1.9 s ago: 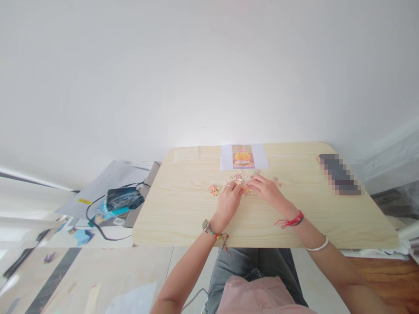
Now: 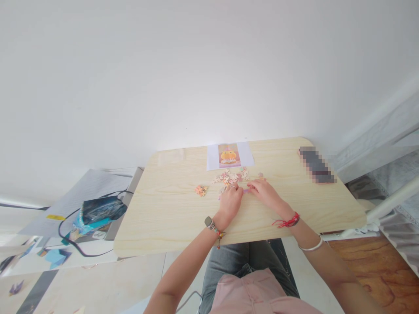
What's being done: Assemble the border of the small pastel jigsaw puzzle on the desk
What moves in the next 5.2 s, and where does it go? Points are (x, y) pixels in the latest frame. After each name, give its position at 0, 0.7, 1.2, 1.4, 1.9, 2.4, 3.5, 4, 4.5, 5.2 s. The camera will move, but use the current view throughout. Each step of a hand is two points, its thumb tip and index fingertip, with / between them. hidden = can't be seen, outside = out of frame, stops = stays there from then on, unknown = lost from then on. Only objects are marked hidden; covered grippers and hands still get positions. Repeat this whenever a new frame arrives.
small mauve jigsaw piece: (246, 191) (257, 181) hidden hidden hidden hidden hidden hidden hidden hidden
left hand: (240, 193)/(241, 195) (251, 182)/(251, 183) (243, 186)/(244, 184) (245, 187)/(245, 187) (236, 186)/(237, 185) (194, 188)/(194, 188) (230, 192)/(230, 191) (257, 178)/(254, 176) (235, 194)/(232, 190) (238, 194)/(237, 193)
right hand: (250, 189)/(247, 190) (262, 182)/(261, 183) (261, 184)/(258, 185) (254, 185)/(254, 188) (246, 185)/(246, 186) (207, 186)/(205, 189) (238, 190)/(237, 191) (262, 177)/(261, 179) (245, 189)/(241, 188) (247, 191)/(244, 191)

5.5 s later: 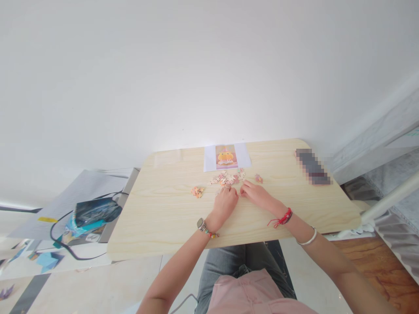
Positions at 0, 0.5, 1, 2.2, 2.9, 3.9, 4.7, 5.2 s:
small purple jigsaw piece: (217, 198) (217, 198) (217, 198) (218, 203) (259, 177) hidden hidden hidden
left hand: (235, 195)/(235, 196) (253, 185)/(253, 183) (256, 178)/(255, 176) (215, 205)/(216, 202) (254, 178)/(252, 177) (217, 201)/(218, 196) (230, 198)/(230, 192) (231, 194)/(231, 195)
right hand: (242, 194)/(242, 196) (259, 184)/(259, 185) (263, 176)/(263, 180) (223, 202)/(220, 203) (259, 178)/(257, 178) (226, 200)/(227, 199) (238, 191)/(237, 195) (241, 192)/(239, 195)

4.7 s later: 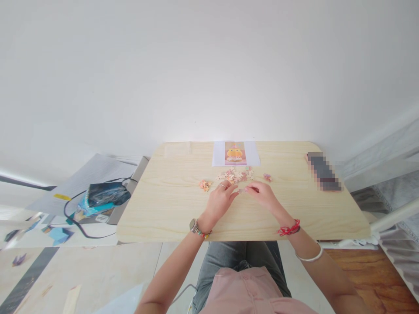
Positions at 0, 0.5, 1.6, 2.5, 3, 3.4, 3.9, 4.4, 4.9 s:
small pink jigsaw piece: (243, 190) (244, 189) (268, 176) hidden hidden hidden hidden hidden hidden
small orange jigsaw piece: hidden hidden hidden hidden hidden (229, 192) (230, 188) (234, 189) (209, 185)
left hand: (237, 194)/(237, 189) (239, 190)/(238, 192) (262, 174)/(261, 177) (221, 204)/(220, 198) (223, 202)/(222, 203) (225, 196)/(226, 192) (226, 192)/(227, 190) (231, 191)/(231, 191) (206, 189)/(208, 188)
right hand: (246, 188)/(244, 191) (249, 189)/(247, 192) (272, 177)/(270, 180) (235, 201)/(231, 200) (229, 202)/(228, 203) (232, 193)/(231, 196) (234, 187)/(232, 192) (241, 190)/(238, 192) (213, 188)/(213, 188)

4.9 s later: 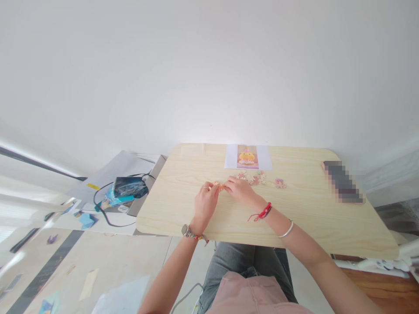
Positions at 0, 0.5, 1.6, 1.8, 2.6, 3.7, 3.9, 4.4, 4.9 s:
left hand: (219, 189)/(220, 189) (209, 181)/(212, 179) (233, 196)/(233, 192) (238, 196)/(238, 192) (265, 183)/(264, 177) (238, 190)/(238, 190) (238, 195)/(237, 193) (239, 194)/(238, 194) (236, 191)/(236, 192)
right hand: (226, 189)/(225, 189) (218, 183)/(218, 176) (240, 194)/(241, 195) (246, 193)/(245, 192) (286, 184)/(282, 181) (247, 190)/(244, 189) (246, 192)/(244, 193) (245, 192)/(245, 194) (245, 187)/(243, 190)

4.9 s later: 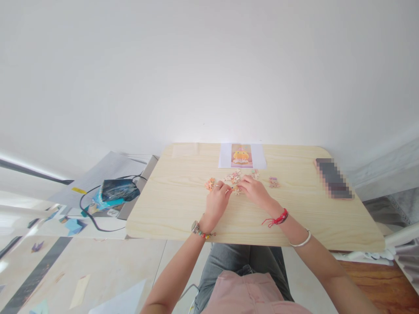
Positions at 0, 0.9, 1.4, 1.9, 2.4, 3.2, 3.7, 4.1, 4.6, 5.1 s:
left hand: (230, 191)/(230, 192) (200, 184)/(202, 180) (236, 192)/(236, 190) (236, 190)/(242, 185) (242, 193)/(244, 190) (265, 187)/(265, 185) (271, 185)/(271, 181) (243, 190)/(243, 184) (235, 196)/(235, 192) (232, 190)/(233, 192)
right hand: (239, 187)/(237, 190) (233, 179)/(230, 179) (243, 190)/(240, 191) (244, 188)/(241, 186) (250, 192)/(250, 187) (275, 186)/(271, 188) (281, 185)/(278, 186) (280, 185)/(278, 187) (242, 193)/(238, 192) (242, 191)/(240, 194)

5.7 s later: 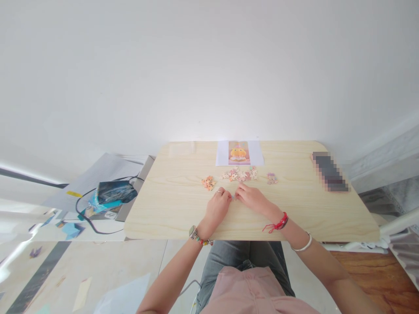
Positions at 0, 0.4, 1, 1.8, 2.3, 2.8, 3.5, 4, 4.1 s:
small pastel jigsaw piece: hidden hidden hidden hidden (241, 189) (242, 190) (246, 184) (257, 181) (264, 180)
left hand: (230, 198)/(230, 199) (217, 188)/(217, 189) (202, 184)/(203, 183) (237, 187)/(237, 189) (237, 191)/(240, 189) (238, 192)/(241, 189) (243, 188)/(246, 181) (255, 186)/(257, 180) (261, 184)/(262, 179)
right hand: (238, 196)/(238, 199) (226, 186)/(226, 188) (229, 180)/(226, 180) (244, 186)/(242, 191) (244, 194)/(244, 193) (244, 193)/(244, 195) (251, 183)/(247, 186) (262, 182)/(258, 184) (268, 181)/(264, 182)

